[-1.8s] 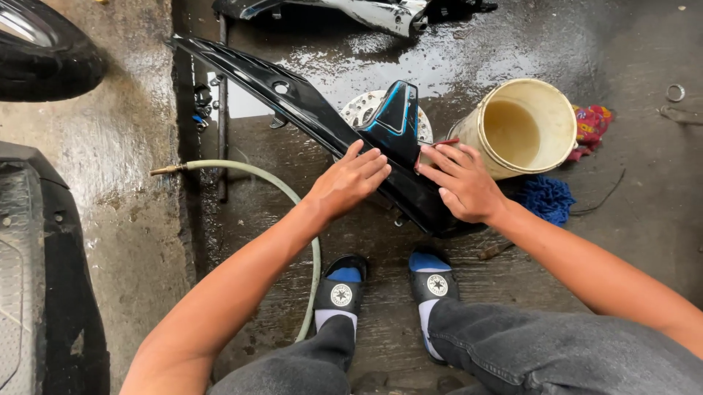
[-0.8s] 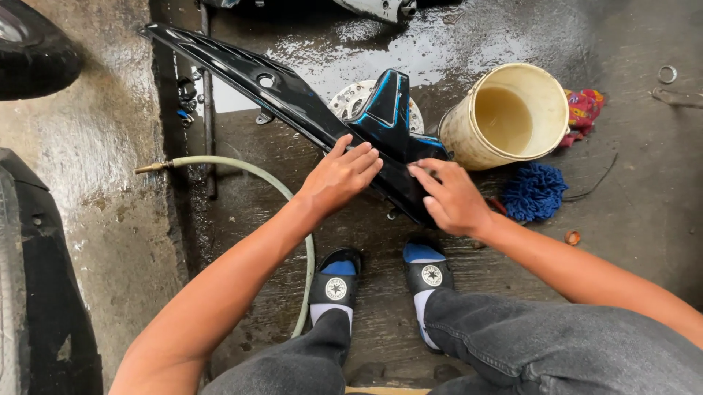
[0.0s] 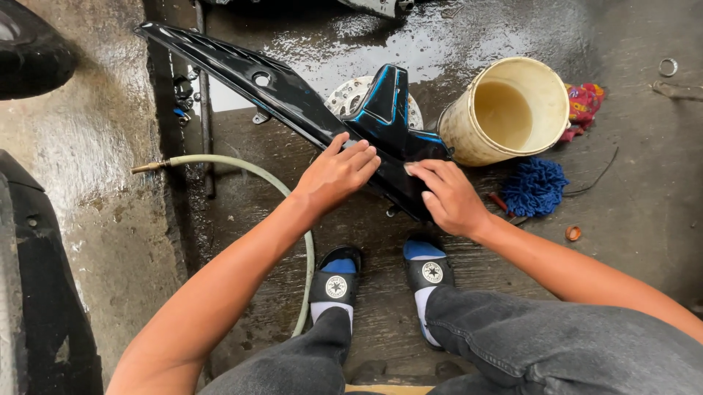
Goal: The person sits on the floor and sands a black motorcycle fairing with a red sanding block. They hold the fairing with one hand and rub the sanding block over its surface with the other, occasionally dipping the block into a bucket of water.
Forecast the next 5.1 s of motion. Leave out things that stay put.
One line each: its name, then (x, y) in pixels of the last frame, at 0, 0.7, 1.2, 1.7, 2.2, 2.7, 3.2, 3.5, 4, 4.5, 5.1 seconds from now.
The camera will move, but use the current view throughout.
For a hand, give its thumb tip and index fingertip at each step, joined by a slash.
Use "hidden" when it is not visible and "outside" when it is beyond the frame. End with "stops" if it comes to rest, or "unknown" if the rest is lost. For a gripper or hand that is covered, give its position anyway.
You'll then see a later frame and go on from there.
red sanding block: (412, 168) (419, 168) (381, 146) (351, 123) (348, 119) (370, 140) (439, 167) (403, 160) (435, 165) (420, 154) (440, 161)
left hand: (373, 156)/(379, 154) (373, 163)/(370, 164) (370, 162)/(370, 163) (368, 166)/(370, 165) (369, 166)/(367, 168) (370, 166)/(373, 165) stops
right hand: (426, 190)/(408, 165) (433, 172)/(423, 167) (396, 157)/(386, 151) (367, 137)/(355, 134) (360, 131)/(349, 130) (387, 150)/(376, 150) (455, 172)/(444, 170) (422, 163)/(409, 159) (443, 167)/(439, 165) (435, 155)/(425, 154) (455, 165)/(443, 163)

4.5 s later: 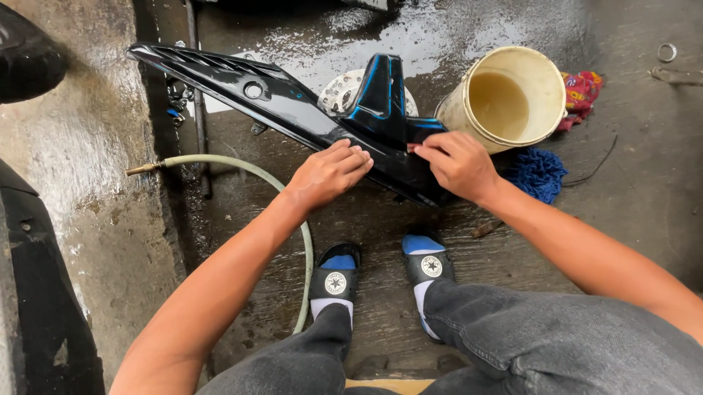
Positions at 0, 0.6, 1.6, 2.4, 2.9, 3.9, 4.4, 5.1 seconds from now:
black motorcycle fairing with blue stripes: (315, 121) (314, 122) (318, 121) (313, 121) (314, 120) (361, 69) (359, 84) (377, 102)
red sanding block: (414, 148) (435, 155) (424, 162) (418, 188) (430, 175) (450, 127) (486, 103) (529, 76)
left hand: (369, 162)/(371, 162) (370, 161)/(371, 161) (370, 163)/(369, 162) (368, 161)/(368, 161) (366, 160)/(357, 160) (328, 75)/(307, 75) (329, 82)/(333, 90) (337, 106)/(342, 81)
right hand: (429, 149)/(420, 148) (450, 158)/(437, 157) (441, 163)/(426, 162) (431, 182)/(419, 186) (445, 172)/(433, 174) (435, 124)/(440, 118) (520, 93)/(513, 97) (518, 58)/(501, 66)

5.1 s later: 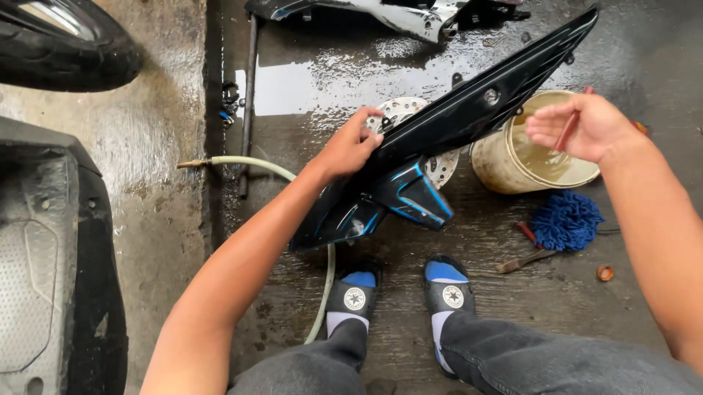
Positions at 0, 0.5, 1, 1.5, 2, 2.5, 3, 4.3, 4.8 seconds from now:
black motorcycle fairing with blue stripes: (415, 139) (418, 132) (420, 127) (422, 136) (422, 136) (422, 136) (409, 129) (418, 124) (423, 123)
red sanding block: (569, 127) (549, 109) (556, 124) (442, 65) (428, 114) (432, 114) (441, 114) (404, 136) (389, 148)
left hand: (376, 138)/(383, 115) (384, 132)/(397, 117) (386, 142)/(392, 118) (402, 105)/(409, 83) (419, 98)/(425, 82) (422, 123)/(414, 109) (389, 179)/(367, 125) (377, 249)/(353, 188) (374, 248)/(363, 193)
right hand: (559, 109)/(541, 115) (514, 106)/(513, 110) (532, 113)/(522, 118) (432, 89)/(448, 77) (414, 110)/(430, 86) (430, 135)/(440, 117) (445, 115)/(424, 104) (378, 175)/(385, 135) (366, 197)/(370, 153)

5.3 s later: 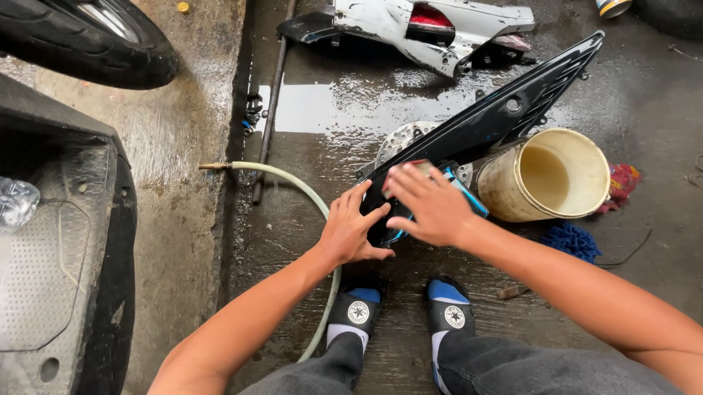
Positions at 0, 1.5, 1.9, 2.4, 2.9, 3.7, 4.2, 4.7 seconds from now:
red sanding block: (408, 173) (444, 139) (460, 134) (444, 147) (428, 154) (484, 116) (452, 136) (419, 161)
right hand: (385, 222)/(391, 180) (405, 184)/(422, 140) (425, 173)/(444, 134) (416, 195)/(426, 151) (399, 202)/(408, 158) (446, 151)/(469, 116) (419, 180)/(432, 139) (392, 215)/(400, 167)

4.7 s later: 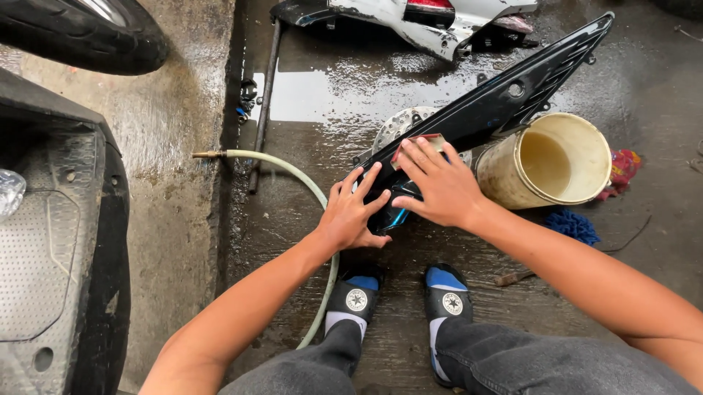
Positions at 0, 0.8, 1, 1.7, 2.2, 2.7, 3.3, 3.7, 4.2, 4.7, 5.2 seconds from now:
red sanding block: (420, 147) (431, 151) (452, 141) (454, 129) (452, 121) (406, 147) (407, 148) (479, 108) (482, 106) (455, 128) (497, 107)
right hand: (391, 202)/(400, 153) (403, 204)/(411, 160) (420, 186)/(433, 151) (420, 169)/(433, 131) (421, 160)/(433, 126) (379, 194)/(383, 156) (379, 198)/(385, 157) (445, 143)/(461, 110) (446, 142)/(460, 106) (425, 173)/(432, 133) (461, 141)/(474, 109)

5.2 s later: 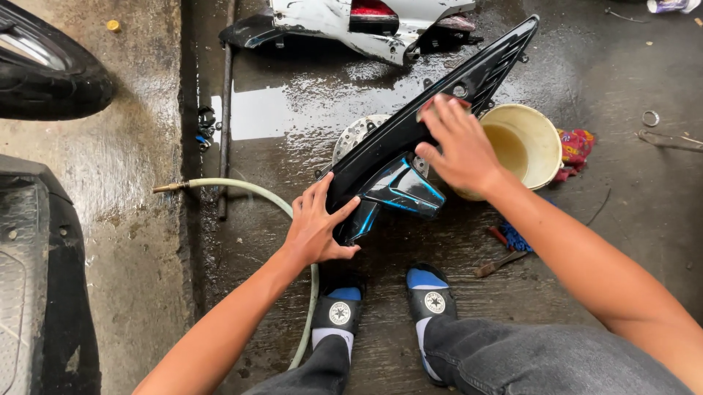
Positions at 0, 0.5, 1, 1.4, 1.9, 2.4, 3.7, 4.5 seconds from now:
red sanding block: (443, 106) (451, 106) (395, 136) (436, 94) (408, 123) (358, 163) (415, 119) (415, 119)
right hand: (413, 144)/(423, 109) (427, 140)/(430, 110) (379, 176)/(377, 148) (405, 129)/(413, 100) (389, 163)/(391, 135) (339, 218)/(340, 177) (387, 161)/(399, 127) (382, 168)/(394, 127)

